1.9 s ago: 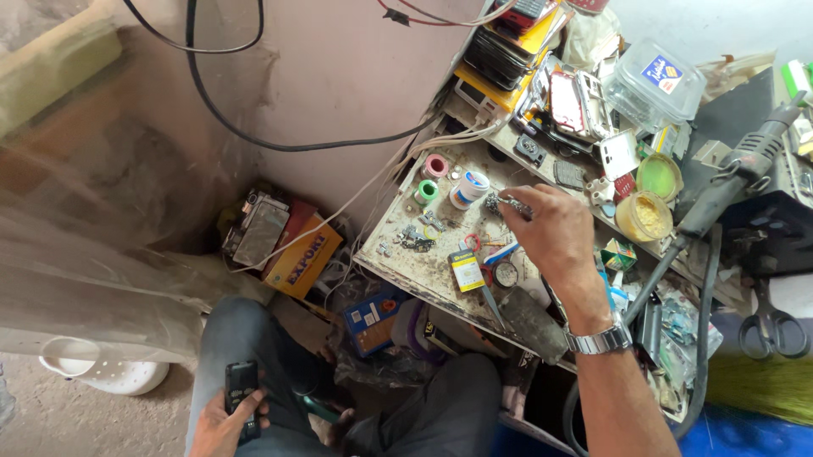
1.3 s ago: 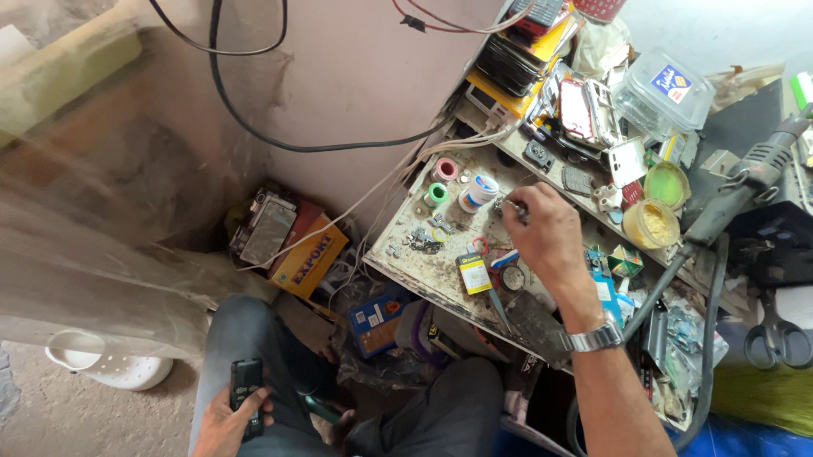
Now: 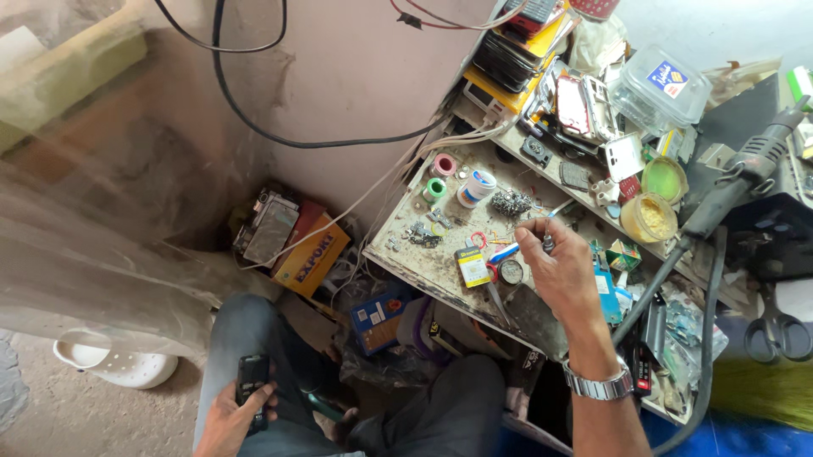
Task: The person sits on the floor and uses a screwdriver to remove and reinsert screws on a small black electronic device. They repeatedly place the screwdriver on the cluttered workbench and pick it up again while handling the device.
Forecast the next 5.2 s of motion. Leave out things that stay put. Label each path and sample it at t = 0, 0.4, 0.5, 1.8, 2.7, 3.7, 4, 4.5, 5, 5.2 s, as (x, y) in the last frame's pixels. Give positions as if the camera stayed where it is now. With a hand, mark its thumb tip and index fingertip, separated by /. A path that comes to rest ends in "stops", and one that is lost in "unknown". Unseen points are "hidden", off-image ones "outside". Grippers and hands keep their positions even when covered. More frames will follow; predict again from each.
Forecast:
small black mobile phone: (253, 390) (253, 389) (253, 388) (334, 395) (333, 393) (310, 381) (276, 379) (246, 380) stops
small precision screwdriver: (547, 244) (551, 234) (556, 228) (423, 392) (405, 409) (494, 348) (537, 204) (512, 224) (506, 220) (501, 217)
left hand: (268, 386)/(271, 374) (267, 386)/(270, 372) (267, 386)/(270, 373) (337, 391)/(351, 353) (335, 392)/(349, 355) (318, 379)/(323, 346) (285, 378)/(291, 360) (252, 378)/(257, 368) (254, 373)/(262, 364) (255, 374)/(263, 365)
right hand: (520, 232)/(521, 234) (526, 222)/(525, 221) (529, 215)/(534, 218) (388, 385)/(383, 376) (360, 405)/(358, 381) (469, 323)/(473, 326) (521, 197)/(525, 194) (494, 221)/(494, 210) (488, 218)/(497, 212) (486, 215)/(497, 211)

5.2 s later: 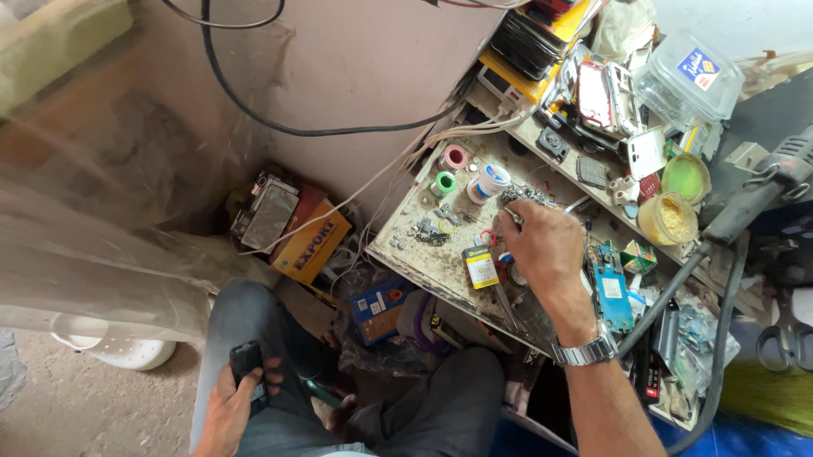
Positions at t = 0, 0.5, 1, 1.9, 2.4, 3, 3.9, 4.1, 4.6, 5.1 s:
small black mobile phone: (249, 374) (304, 368) (349, 385) (309, 390) (304, 382) (300, 383) (340, 390) (345, 388) (347, 395) (352, 395)
small precision screwdriver: (516, 218) (473, 353) (410, 440) (461, 274) (516, 240) (580, 199) (423, 429) (419, 428) (422, 412) (425, 414)
left hand: (254, 370)/(263, 360) (319, 372)/(317, 348) (376, 390)/(370, 353) (337, 388)/(331, 356) (331, 382)/(324, 353) (328, 381)/(322, 354) (374, 390)/(365, 357) (377, 389)/(369, 359) (352, 393)/(370, 356) (337, 386)/(366, 350)
right hand: (500, 215)/(511, 211) (447, 335)/(455, 331) (392, 395)/(399, 384) (447, 269)/(458, 266) (436, 265)/(451, 260) (562, 197)/(565, 194) (386, 404)/(390, 393) (391, 404)/(397, 395) (384, 398)/(384, 392) (387, 402)/(385, 395)

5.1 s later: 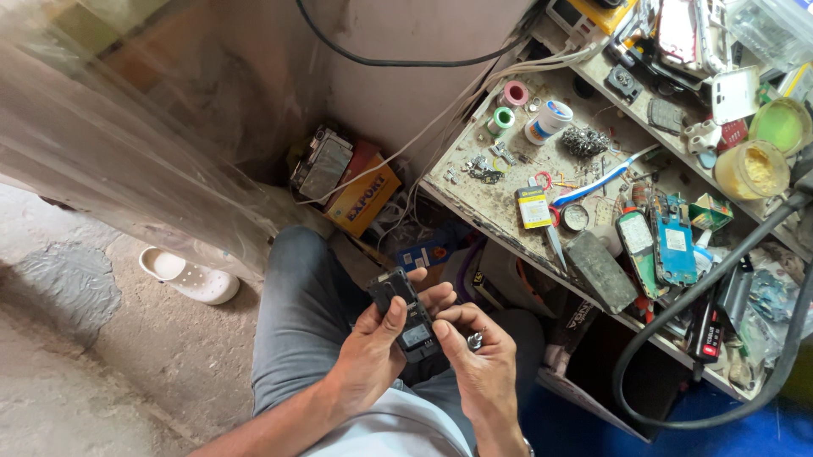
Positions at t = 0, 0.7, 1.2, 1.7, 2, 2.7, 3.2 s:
small black mobile phone: (405, 315) (402, 319) (397, 321) (386, 317) (384, 316) (382, 315) (386, 325)
small precision screwdriver: (475, 341) (469, 345) (463, 348) (450, 353) (440, 351) (425, 340) (425, 340)
left hand: (393, 301)/(421, 277) (402, 323)/(425, 288) (384, 305)/(416, 284) (376, 304)/(404, 282) (375, 308)/(400, 284) (388, 318)/(406, 288) (408, 327)/(404, 288)
right hand: (439, 326)/(436, 321) (426, 332)/(426, 320) (418, 334)/(419, 319) (423, 345)/(436, 314) (426, 361)/(446, 325) (419, 351)/(428, 332) (418, 345)/(432, 331)

